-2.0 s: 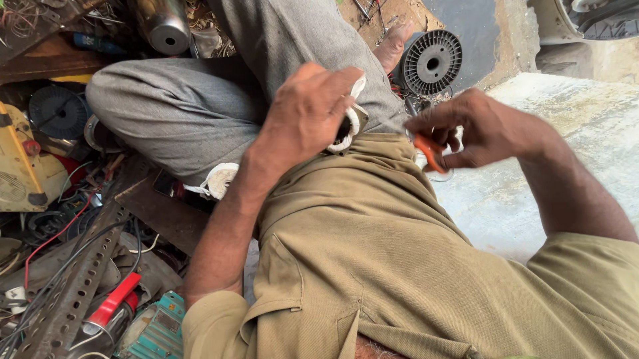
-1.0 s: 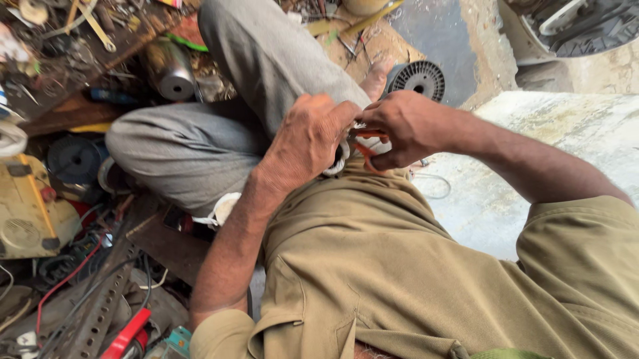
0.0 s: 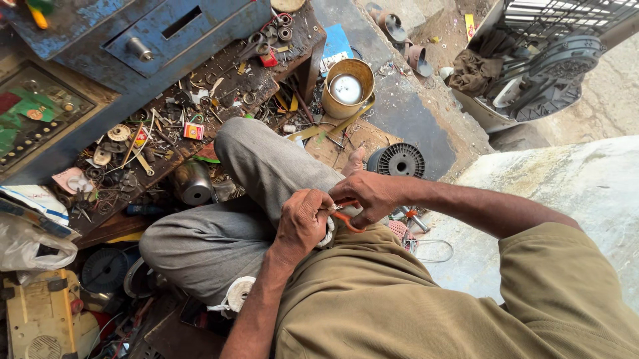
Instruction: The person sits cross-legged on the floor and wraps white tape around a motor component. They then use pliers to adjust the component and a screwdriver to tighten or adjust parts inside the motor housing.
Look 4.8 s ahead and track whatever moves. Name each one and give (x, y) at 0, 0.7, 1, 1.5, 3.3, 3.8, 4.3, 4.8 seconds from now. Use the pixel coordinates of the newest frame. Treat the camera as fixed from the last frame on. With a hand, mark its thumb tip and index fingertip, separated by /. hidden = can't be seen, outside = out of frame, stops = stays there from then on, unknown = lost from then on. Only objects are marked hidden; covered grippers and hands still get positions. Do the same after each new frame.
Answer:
motor stator with white-taped windings: (326, 231) (325, 231) (324, 231) (323, 230) (309, 227) (318, 230) (316, 229) (324, 232)
left hand: (330, 208)/(326, 203) (333, 206)/(326, 202) (329, 205)/(325, 203) (329, 205)/(325, 202) (277, 229)/(269, 221) (312, 213)/(306, 206) (285, 216)/(284, 216) (313, 226)/(306, 212)

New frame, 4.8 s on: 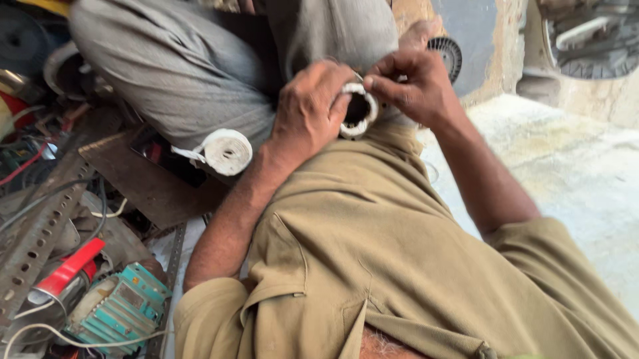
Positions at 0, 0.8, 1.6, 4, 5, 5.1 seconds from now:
motor stator with white-taped windings: (357, 109) (378, 98) (369, 94) (368, 64) (365, 83) (364, 88)
green-handled screwdriver with yellow shaft: hidden hidden hidden hidden (228, 158) (243, 65)
left hand: (347, 95)/(350, 73) (352, 106)/(332, 93) (339, 82)/(335, 82) unknown
right hand: (368, 80)/(372, 81) (367, 89)/(360, 57) (362, 83)/(355, 51) (362, 48)/(347, 17) (366, 77)/(356, 41) (365, 77)/(352, 40)

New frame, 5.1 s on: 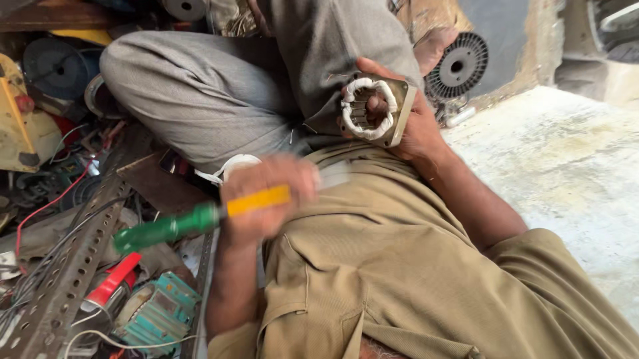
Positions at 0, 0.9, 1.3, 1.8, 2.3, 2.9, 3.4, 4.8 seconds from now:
green-handled screwdriver with yellow shaft: (228, 210) (257, 163) (271, 172) (258, 165) (325, 192) (284, 168) (323, 177) (272, 168)
left hand: (311, 194)/(306, 184) (331, 120)/(325, 115) (331, 117)/(326, 114) (329, 117)/(325, 116) (348, 127)/(348, 123) (341, 131)/(346, 126) (351, 124)/(351, 125) (338, 130)/(334, 129)
right hand: (375, 100)/(362, 61) (368, 101)/(362, 67) (366, 101)/(359, 69) (371, 100)/(360, 69) (366, 103)/(361, 72) (370, 102)/(360, 76) (367, 102)/(359, 75) (373, 114)/(363, 73)

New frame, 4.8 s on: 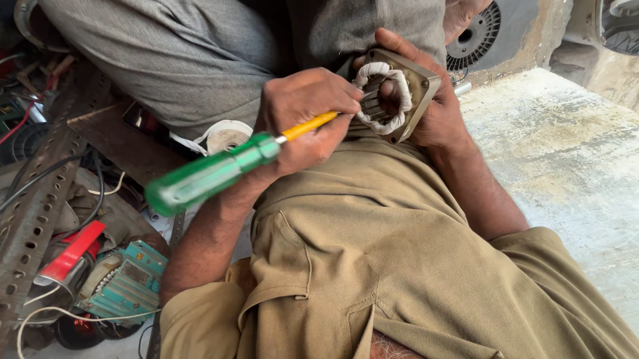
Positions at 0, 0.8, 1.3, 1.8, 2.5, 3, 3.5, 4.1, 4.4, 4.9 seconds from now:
motor stator with white-taped windings: (391, 97) (386, 103) (382, 98) (384, 97) (383, 89) (390, 88) (395, 86) (397, 72) (398, 72) (408, 116)
green-handled screwdriver with yellow shaft: (272, 144) (310, 150) (286, 133) (273, 124) (279, 120) (254, 127) (326, 137) (308, 127) (293, 119) (240, 189)
left hand: (352, 106)/(348, 105) (353, 113)/(356, 111) (346, 104)/(349, 103) (345, 101)/(345, 104) (330, 102)/(333, 106) (340, 95)/(338, 98) (366, 99)/(365, 98) (350, 92)/(353, 99) (346, 88)/(340, 93) (333, 150)/(324, 149)
right hand: (390, 89)/(384, 37) (369, 97)/(373, 48) (371, 88)/(372, 46) (372, 88)/(376, 41) (376, 84)/(379, 42) (387, 82)/(384, 28) (382, 76)/(383, 39) (387, 65)/(386, 28) (386, 68)/(387, 26) (395, 120)/(399, 70)

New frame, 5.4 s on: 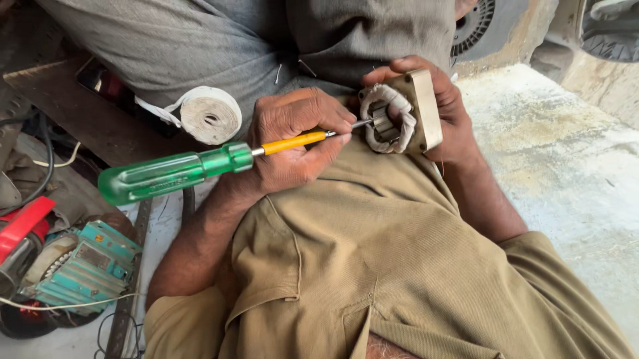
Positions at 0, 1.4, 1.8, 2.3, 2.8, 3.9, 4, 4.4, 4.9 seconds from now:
motor stator with white-taped windings: (399, 115) (385, 120) (401, 113) (402, 105) (402, 100) (406, 98) (408, 97) (402, 93) (405, 86)
green-handled screwdriver with yellow shaft: (250, 155) (287, 166) (270, 174) (252, 136) (255, 139) (305, 158) (312, 165) (301, 160) (292, 135)
left hand: (346, 132)/(339, 124) (342, 135)/(344, 134) (351, 120)/(353, 117) (357, 108)/(346, 100) (356, 102)/(346, 99) (364, 111)/(369, 108) (365, 109)/(367, 110) (361, 108)/(359, 105) (364, 90)/(363, 90)
right hand: (399, 127)/(399, 68) (393, 115)/(391, 80) (389, 99)/(393, 58) (402, 88)/(397, 49) (402, 88)/(397, 45) (401, 79)/(402, 42) (403, 77)/(402, 43) (397, 76)/(398, 40) (406, 74)/(407, 34)

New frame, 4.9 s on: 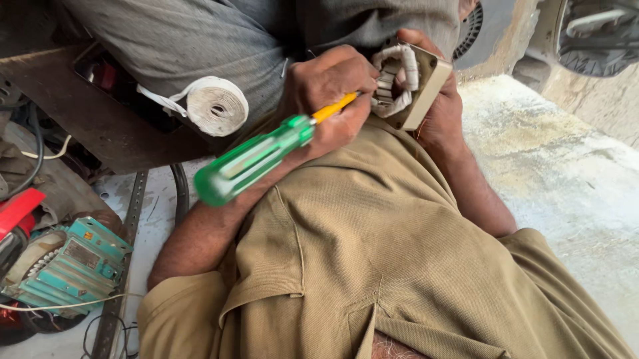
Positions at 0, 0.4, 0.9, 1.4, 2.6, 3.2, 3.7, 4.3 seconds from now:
motor stator with white-taped windings: (407, 85) (402, 101) (403, 104) (397, 103) (399, 101) (399, 102) (392, 97) (400, 98)
green-handled screwdriver with yellow shaft: (301, 127) (259, 131) (312, 150) (298, 144) (262, 123) (256, 121) (318, 132) (298, 142)
left hand: (372, 84)/(372, 83) (354, 102)/(350, 100) (371, 115)/(366, 110) (354, 111)/(350, 108) (349, 103)/(343, 103) (358, 99)/(346, 97) (358, 89)/(350, 93) (368, 110)/(365, 106)
right hand: (408, 73)/(410, 36) (401, 98)/(404, 46) (394, 97)/(399, 50) (394, 92)/(397, 54) (393, 89)/(400, 50) (397, 91)/(398, 52) (394, 88)/(395, 56) (394, 90)/(399, 48)

